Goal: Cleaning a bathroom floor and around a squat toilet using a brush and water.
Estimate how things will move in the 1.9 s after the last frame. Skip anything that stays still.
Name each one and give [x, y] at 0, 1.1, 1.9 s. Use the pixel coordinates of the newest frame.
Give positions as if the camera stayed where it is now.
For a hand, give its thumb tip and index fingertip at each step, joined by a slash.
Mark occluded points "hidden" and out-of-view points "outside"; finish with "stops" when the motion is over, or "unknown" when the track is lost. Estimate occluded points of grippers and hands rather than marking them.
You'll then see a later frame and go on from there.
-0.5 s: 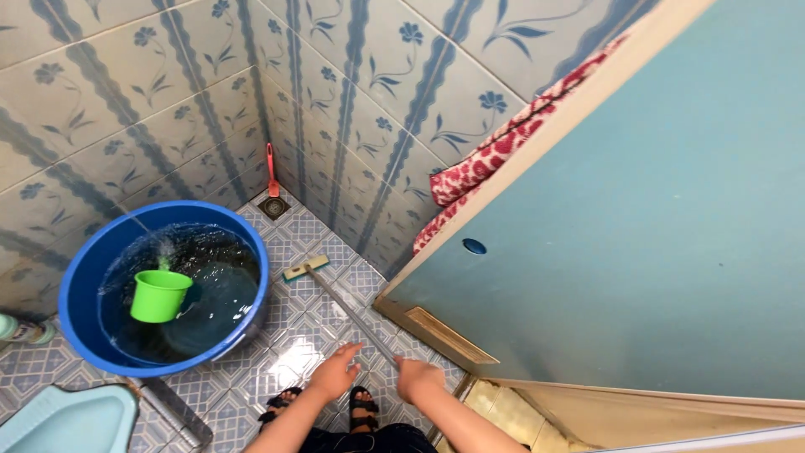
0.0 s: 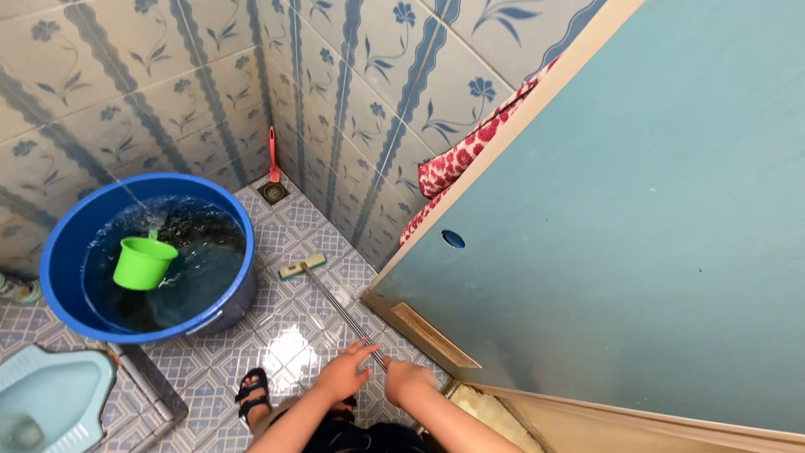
long-handled floor scrub brush: [340, 310] [441, 422] outside
left hand: [368, 373]/[375, 344] outside outside
right hand: [398, 384]/[389, 359] outside outside

